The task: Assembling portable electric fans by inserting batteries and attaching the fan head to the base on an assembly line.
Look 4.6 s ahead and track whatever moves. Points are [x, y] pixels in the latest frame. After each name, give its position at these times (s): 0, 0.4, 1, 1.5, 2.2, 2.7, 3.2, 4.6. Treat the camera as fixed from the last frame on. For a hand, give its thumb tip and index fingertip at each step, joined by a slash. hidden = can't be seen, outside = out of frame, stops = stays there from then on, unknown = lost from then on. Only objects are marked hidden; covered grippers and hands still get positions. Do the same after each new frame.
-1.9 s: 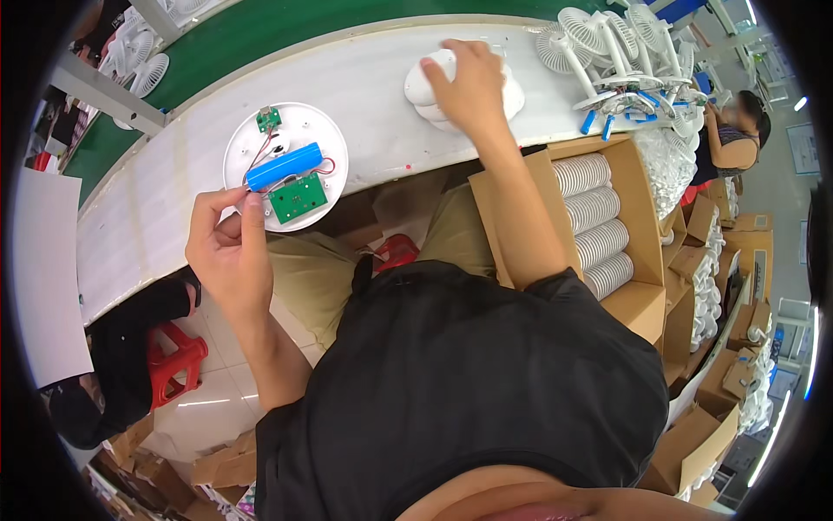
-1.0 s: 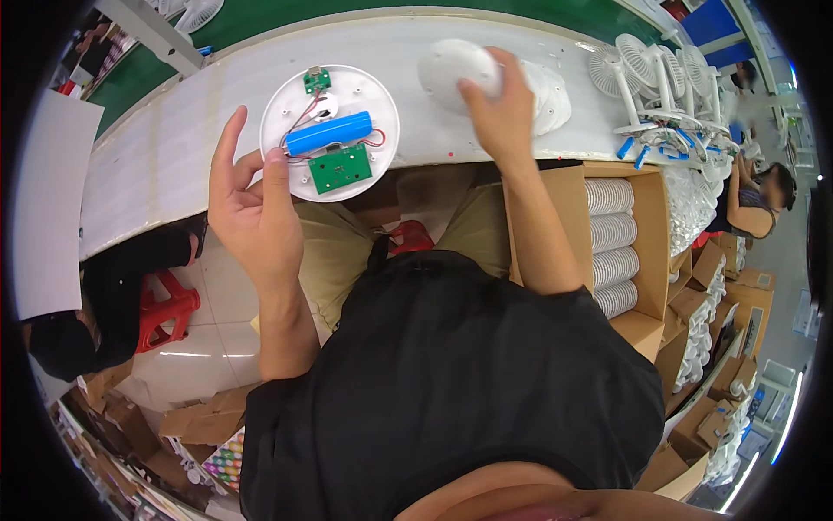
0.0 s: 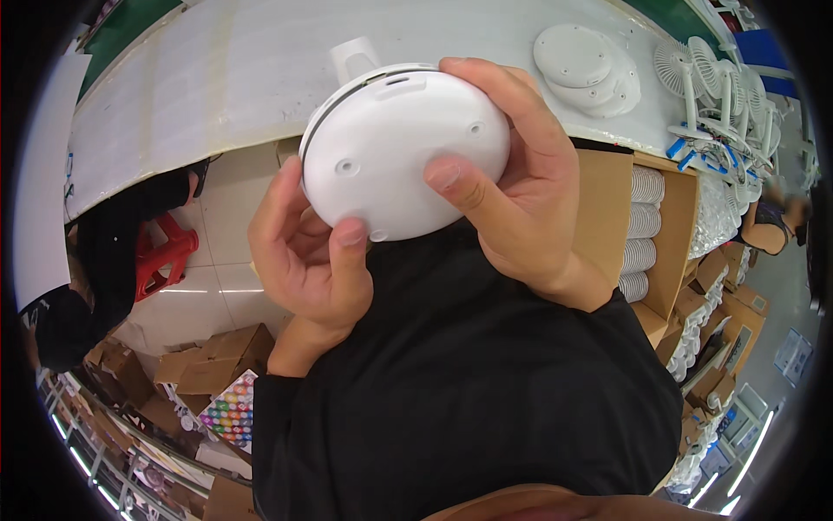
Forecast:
white portable fan: [391, 137] [378, 117] [395, 118] [466, 125] [534, 221] [555, 214] [555, 241] [501, 261]
round white base cover: [406, 156] [392, 154] [419, 203] [375, 193] [382, 252] [395, 249] [395, 276] [380, 294]
left hand: [345, 221]/[292, 160] [343, 227]/[284, 164] [350, 256]/[333, 190] [209, 95]/[285, 112] [232, 114]/[334, 140] [268, 134]/[389, 168] [267, 162]/[395, 217] [315, 207]/[400, 228]
right hand: [426, 168]/[445, 69] [411, 180]/[420, 73] [422, 234]/[400, 137] [410, 220]/[394, 119] [441, 292]/[396, 126] [426, 281]/[395, 110] [425, 315]/[391, 125] [398, 326]/[371, 152]

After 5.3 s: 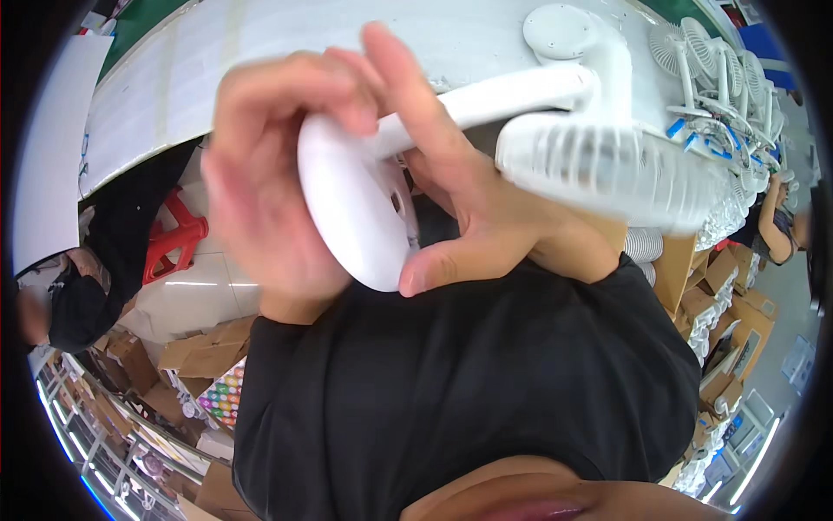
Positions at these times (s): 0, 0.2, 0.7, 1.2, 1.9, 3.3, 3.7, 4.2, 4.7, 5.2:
white portable fan: [482, 137] [501, 169] outside outside outside stops
round white base cover: [333, 208] [361, 230] [391, 81] outside outside stops
white portable fan: hidden hidden outside outside outside [459, 96] [405, 101] [380, 118] [383, 110] [449, 61]
blue cylindrical battery: hidden hidden outside outside outside [404, 171] [424, 172] [437, 185] [432, 185] [474, 143]
left hand: [202, 220]/[347, 165] [227, 119]/[380, 100] [338, 42]/[351, 42] [367, 102]/[367, 101] outside [398, 92]/[387, 88] [344, 89]/[337, 70] [344, 123]/[331, 88] [360, 118]/[346, 79] [394, 71]/[397, 55]
right hand: [394, 289]/[351, 72] [399, 287]/[381, 58] [434, 121]/[425, 62] outside outside [467, 109]/[445, 88] [423, 64]/[411, 27] [380, 104]/[361, 102] [390, 99]/[370, 91] [506, 16]/outside

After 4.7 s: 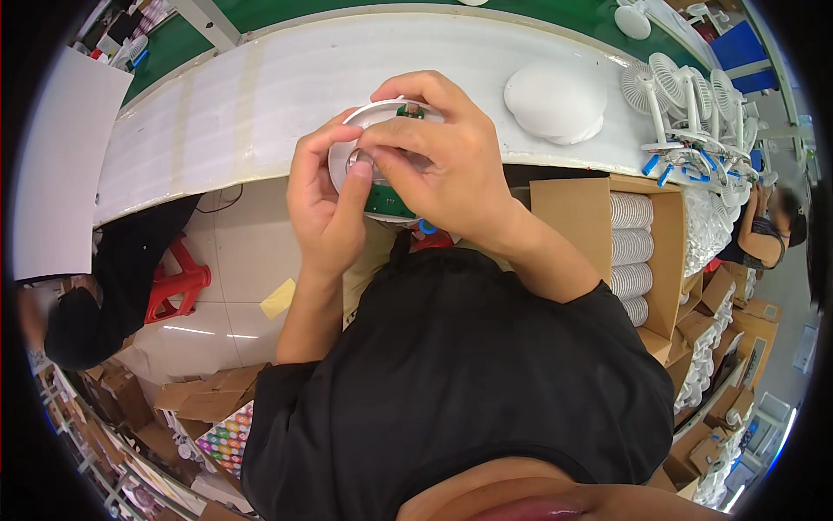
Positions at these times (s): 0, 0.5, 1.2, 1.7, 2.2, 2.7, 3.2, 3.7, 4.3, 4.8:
white portable fan: [388, 160] [437, 119] [471, 97] [457, 88] [472, 97] [463, 131] [449, 132] [441, 130] [455, 125] [447, 121]
round white base cover: [543, 98] [543, 98] [543, 98] [543, 98] [543, 98] [532, 92] [489, 78] [566, 147] [447, 156] [443, 155]
blue cylindrical battery: [427, 227] [463, 188] [546, 81] [437, 99] [433, 115] [396, 144] [407, 142] [408, 149] hidden hidden
left hand: [364, 168]/[352, 133] [391, 127]/[394, 112] [402, 104]/[418, 83] [392, 100]/[410, 77] [415, 116]/[410, 89] [365, 149]/[379, 119] [360, 145]/[374, 112] [364, 153]/[344, 103] [375, 178]/[337, 124] [434, 219]/[354, 139]
right hand: [389, 151]/[372, 144] [483, 74]/[486, 54] [525, 115]/[547, 94] [477, 103]/[468, 77] [479, 135]/[461, 104] [549, 95]/[562, 80] [490, 107]/[502, 72] [588, 149]/[607, 94] [466, 161]/[474, 103] [459, 150]/[470, 88]

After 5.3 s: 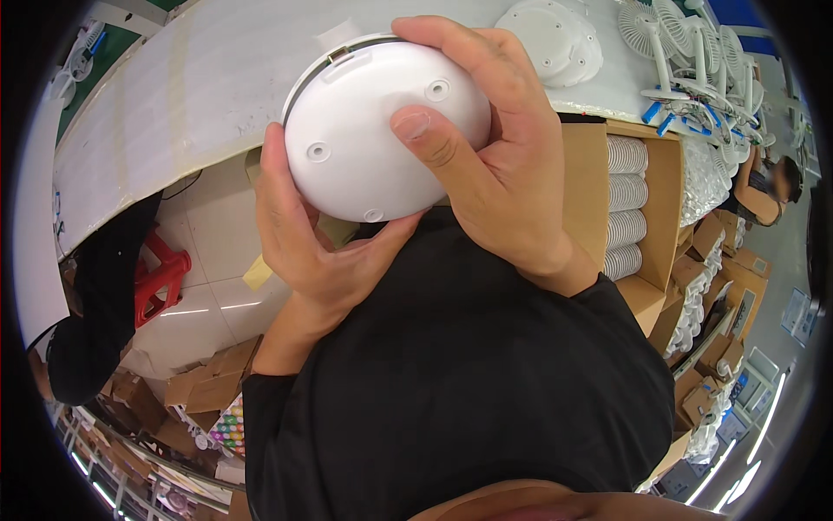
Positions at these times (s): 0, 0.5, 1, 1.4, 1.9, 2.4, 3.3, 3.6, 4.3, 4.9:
white portable fan: [380, 117] [376, 128] [373, 135] [366, 113] [364, 100] [333, 117] [472, 188] [506, 187] [483, 207] [441, 204]
round white base cover: [388, 133] [390, 139] [395, 168] [385, 146] [380, 137] [282, 183] [343, 252] [379, 261] [352, 280] [336, 272]
left hand: [405, 199]/[283, 124] [415, 199]/[288, 129] [359, 190]/[324, 127] [360, 160]/[347, 117] [351, 156]/[351, 124] [157, 134]/[237, 121] [184, 115]/[270, 118] [252, 175]/[344, 189] [174, 186]/[324, 189] [193, 193]/[310, 204]
right hand: [399, 123]/[406, 35] [392, 126]/[402, 46] [413, 158]/[410, 76] [397, 146]/[389, 94] [388, 143]/[377, 107] [370, 201]/[347, 106] [376, 269]/[323, 130] [372, 273]/[321, 153] [362, 298]/[311, 138] [339, 268]/[309, 122]

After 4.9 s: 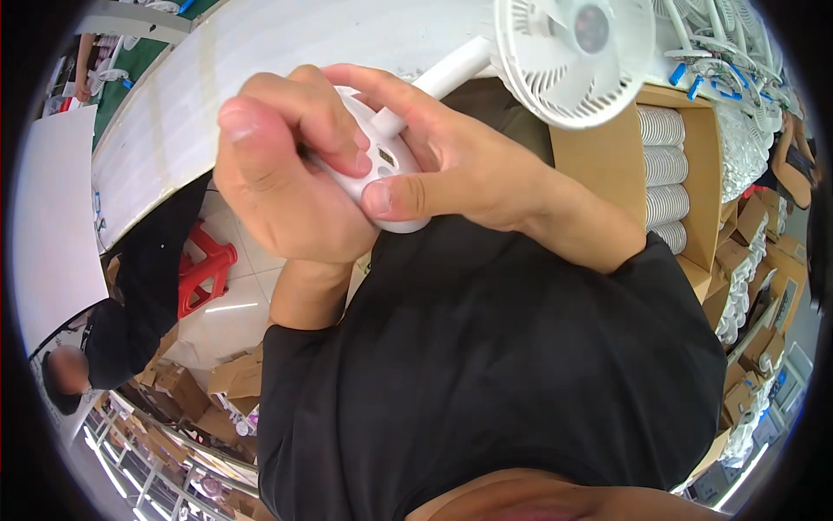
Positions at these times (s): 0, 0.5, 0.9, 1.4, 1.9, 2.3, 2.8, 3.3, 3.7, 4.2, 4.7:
white portable fan: [442, 91] [465, 101] [498, 122] outside outside outside stops
round white base cover: [349, 182] [352, 196] [374, 184] [398, 43] outside outside stops
white portable fan: hidden hidden hidden outside outside outside outside outside outside [414, 28] [438, 31]
blue cylindrical battery: hidden hidden hidden outside outside outside outside outside outside [467, 89] [459, 104]
left hand: [218, 123]/[331, 136] [206, 142]/[328, 131] [239, 101]/[346, 102] [319, 19]/[336, 20] [382, 50]/[380, 53] [303, 3]/outside outside outside outside [356, 31]/[361, 26] [431, 37]/[424, 32]
right hand: [363, 205]/[336, 84] [373, 239]/[332, 56] [401, 261]/[360, 48] [406, 63]/[391, 22] outside outside outside outside outside [484, 12]/[448, 24] [495, 45]/[469, 39]

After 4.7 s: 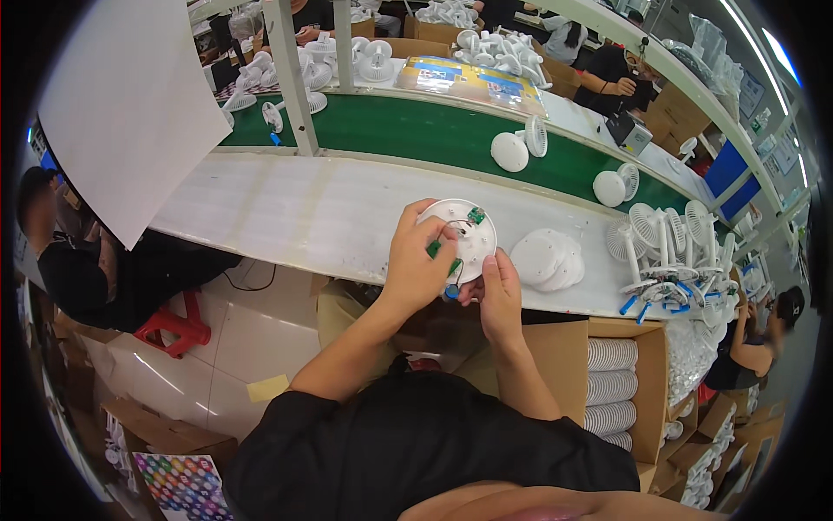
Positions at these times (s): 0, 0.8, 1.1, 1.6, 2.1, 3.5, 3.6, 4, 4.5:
white portable fan: [456, 242] [449, 238] [443, 242] [457, 240] [475, 231] [444, 226] [438, 225] [422, 225] [423, 229]
round white base cover: [539, 257] [539, 257] [539, 257] [539, 257] [539, 257] [539, 257] [539, 257] [539, 257] [513, 245]
blue cylindrical battery: [452, 292] [453, 292] [451, 296] [462, 291] [499, 276] [445, 228] [439, 227] [420, 224] [419, 230]
left hand: [450, 245]/[448, 241] [433, 239]/[440, 234] [422, 240]/[426, 229] [426, 235]/[432, 228] [446, 233]/[449, 227] [424, 236]/[415, 226] [417, 234]/[408, 224] [396, 228]/[391, 217] [394, 232]/[391, 219]
right hand: [485, 261]/[471, 254] [454, 229]/[452, 217] [443, 236]/[437, 228] [454, 228]/[450, 219] [497, 271]/[496, 269] [463, 249]/[467, 231] [458, 248]/[462, 228] [488, 244]/[494, 225] [506, 258]/[524, 241]

